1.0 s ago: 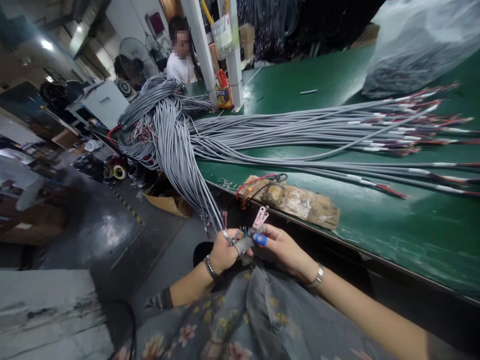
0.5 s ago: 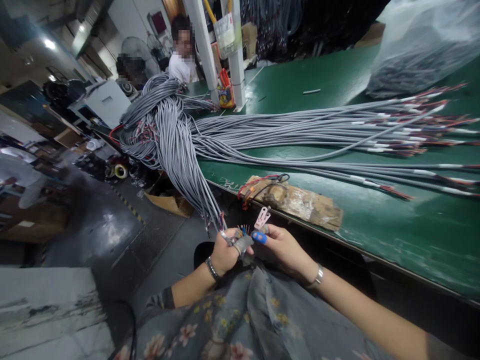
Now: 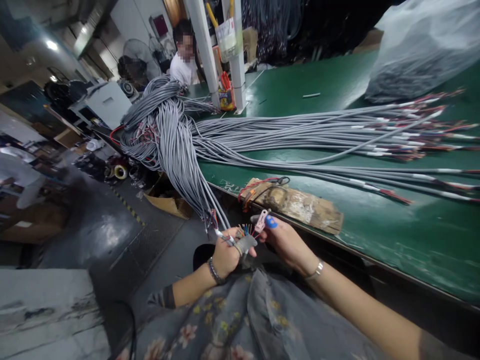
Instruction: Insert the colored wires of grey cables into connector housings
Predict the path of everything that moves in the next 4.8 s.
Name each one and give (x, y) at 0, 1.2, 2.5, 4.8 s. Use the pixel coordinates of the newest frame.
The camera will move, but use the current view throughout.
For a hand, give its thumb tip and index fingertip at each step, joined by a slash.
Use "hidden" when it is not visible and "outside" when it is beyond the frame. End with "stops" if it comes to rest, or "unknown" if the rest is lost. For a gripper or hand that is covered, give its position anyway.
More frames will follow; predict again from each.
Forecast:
grey cables with exposed colored wire ends: (227, 237) (230, 240) (231, 235) (199, 257)
left hand: (253, 236)/(252, 249) (260, 239)/(255, 254) (256, 231)/(253, 244) (197, 250)/(203, 244)

